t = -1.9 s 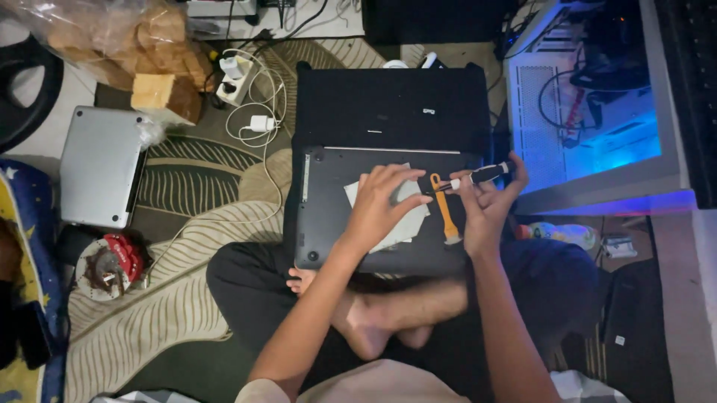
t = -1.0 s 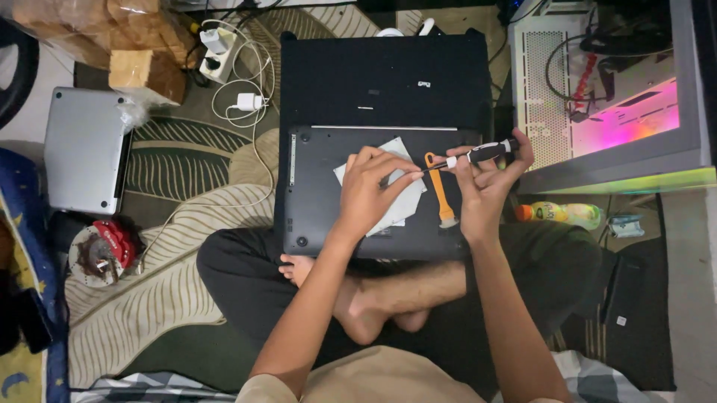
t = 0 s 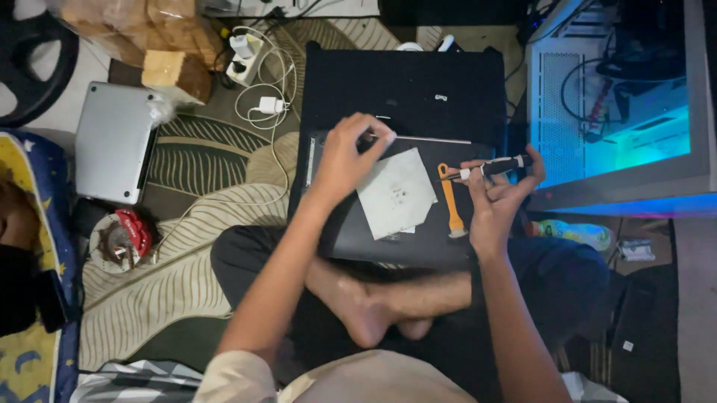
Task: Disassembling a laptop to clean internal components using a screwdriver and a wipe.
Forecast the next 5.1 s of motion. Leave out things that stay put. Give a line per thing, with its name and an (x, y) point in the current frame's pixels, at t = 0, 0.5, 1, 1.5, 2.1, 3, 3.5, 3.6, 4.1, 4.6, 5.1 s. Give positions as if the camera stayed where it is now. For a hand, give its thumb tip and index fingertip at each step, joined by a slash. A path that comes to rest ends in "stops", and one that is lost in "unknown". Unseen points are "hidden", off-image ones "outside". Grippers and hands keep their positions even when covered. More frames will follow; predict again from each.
black and white screwdriver: (493, 167) (495, 168) (500, 166) (483, 168) (481, 168) (480, 169) (481, 173) (481, 173) (478, 176) (482, 179) (477, 196)
left hand: (388, 141)/(387, 136) (392, 118)/(390, 118) (415, 156)/(414, 154) (430, 186)/(427, 184) (428, 186)/(427, 183) (426, 187)/(425, 185) (425, 188)/(425, 185) (425, 188)/(424, 185) (426, 188)/(422, 188) (426, 190)/(422, 182) (417, 190)/(414, 169)
right hand: (480, 172)/(536, 149) (481, 173)/(533, 151) (486, 172)/(545, 151) (467, 174)/(525, 147) (465, 174)/(520, 147) (462, 177)/(522, 150) (464, 178)/(525, 153) (464, 177)/(526, 153) (459, 177)/(520, 155) (468, 189)/(530, 167) (454, 204)/(450, 201)

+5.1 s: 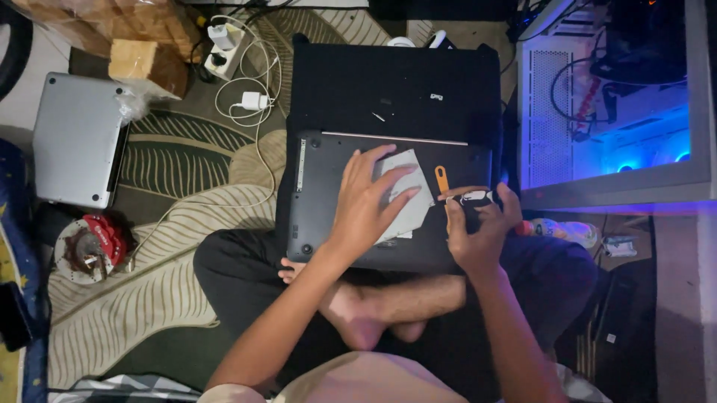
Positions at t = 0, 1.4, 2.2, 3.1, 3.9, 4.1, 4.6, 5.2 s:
black and white screwdriver: (475, 197) (458, 192) (454, 201) (450, 198) (456, 201) (453, 200) (455, 201) (470, 59)
right hand: (452, 205)/(447, 202) (437, 208)/(474, 172) (432, 207)/(461, 181) (441, 213)/(468, 179) (446, 213)/(467, 187) (442, 216)/(462, 189) (430, 210)/(467, 181) (452, 74)/(498, 25)

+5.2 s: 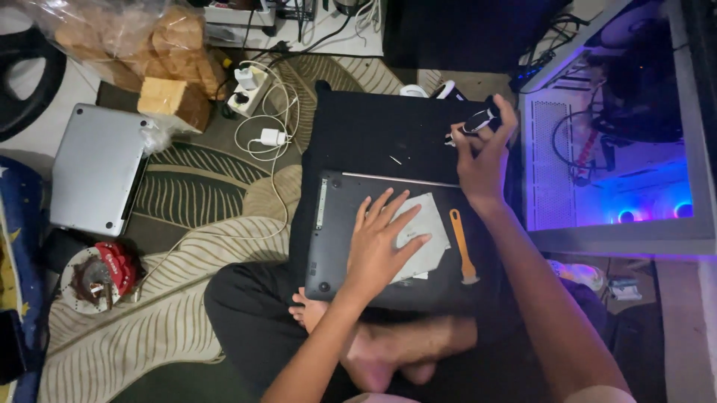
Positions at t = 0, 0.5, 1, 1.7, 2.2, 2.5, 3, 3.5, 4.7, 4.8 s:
black and white screwdriver: (476, 122) (477, 129) (475, 207) (477, 212) (477, 212) (479, 215) (476, 218) (474, 219) (504, 204) (497, 198)
left hand: (430, 236)/(419, 207) (428, 236)/(418, 208) (433, 240)/(433, 226) (430, 241)/(426, 236) (431, 241)/(424, 238) (429, 240)/(423, 237) (426, 238)/(424, 234) (428, 240)/(424, 233) (437, 233)/(413, 195) (436, 234)/(411, 195)
right hand: (460, 133)/(501, 96) (458, 131)/(512, 96) (458, 223)/(505, 182) (458, 229)/(508, 191) (455, 229)/(509, 194) (455, 229)/(510, 197) (451, 235)/(509, 202) (448, 235)/(505, 204) (473, 213)/(543, 185) (475, 206)/(541, 176)

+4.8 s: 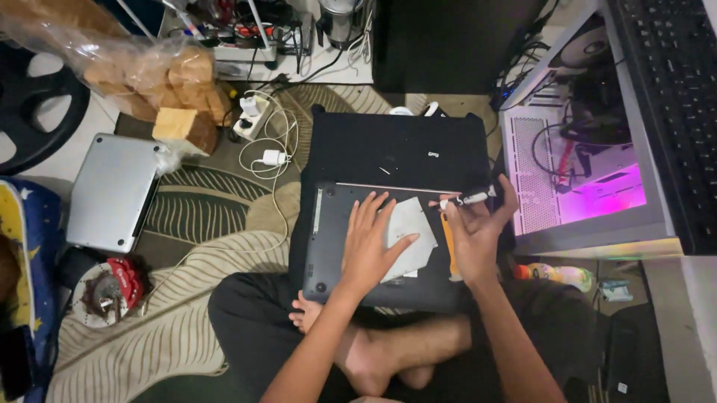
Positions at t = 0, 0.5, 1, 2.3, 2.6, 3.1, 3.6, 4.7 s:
black and white screwdriver: (468, 199) (439, 187) (434, 187) (428, 186) (429, 184) (428, 189) (430, 185) (426, 190)
right hand: (451, 208)/(504, 178) (432, 196)/(458, 165) (429, 199)/(445, 165) (420, 198)/(431, 163) (422, 196)/(433, 160) (411, 197)/(433, 164) (420, 198)/(437, 162) (416, 200)/(434, 168)

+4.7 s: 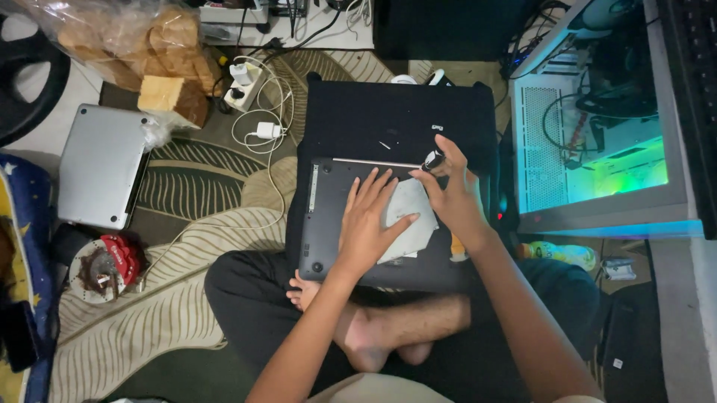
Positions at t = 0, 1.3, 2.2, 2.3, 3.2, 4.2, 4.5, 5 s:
black and white screwdriver: (431, 161) (430, 162) (417, 128) (407, 128) (504, 251) (472, 158) (454, 133) (484, 183)
silver optical drive: (404, 219) (404, 219) (379, 230) (373, 233) (411, 229) (418, 241) stops
small metal bracket: (437, 128) (437, 128) (437, 128) (437, 128) (437, 128) (437, 128) (434, 131) (431, 173)
left hand: (418, 215)/(396, 181) (416, 216)/(394, 181) (388, 224)/(367, 190) (382, 228)/(362, 199) (407, 238)/(404, 225) (421, 247)/(423, 235) stops
right hand: (420, 172)/(442, 137) (420, 173)/(443, 136) (407, 136)/(411, 127) (395, 136)/(400, 126) (453, 239)/(458, 230) (448, 158)/(455, 161) (444, 136)/(448, 131) (455, 179)/(460, 178)

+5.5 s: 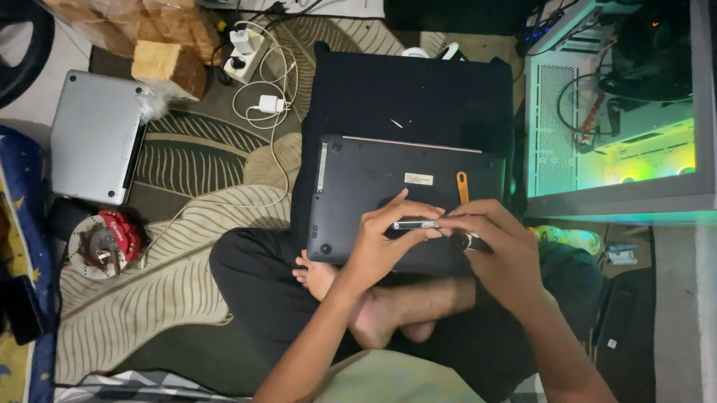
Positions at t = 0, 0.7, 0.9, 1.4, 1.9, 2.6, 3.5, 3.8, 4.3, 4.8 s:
black and white screwdriver: (475, 242) (479, 241) (478, 241) (478, 242) (551, 208) (550, 166) (478, 124) (497, 187) (485, 200) (524, 197)
left hand: (439, 232)/(440, 215) (438, 232)/(438, 219) (437, 233)/(438, 220) (436, 233)/(439, 218) (433, 238)/(436, 223) (433, 239)/(435, 220) (423, 210)/(431, 201) (418, 200)/(418, 191) (426, 196)/(427, 188) (421, 194)/(422, 187)
right hand: (456, 232)/(444, 219) (462, 249)/(449, 223) (463, 248)/(448, 222) (448, 231)/(445, 219) (519, 198)/(520, 183) (537, 172)/(527, 155) (492, 124)/(478, 115) (522, 192)/(504, 175) (510, 207)/(496, 189) (545, 211)/(524, 184)

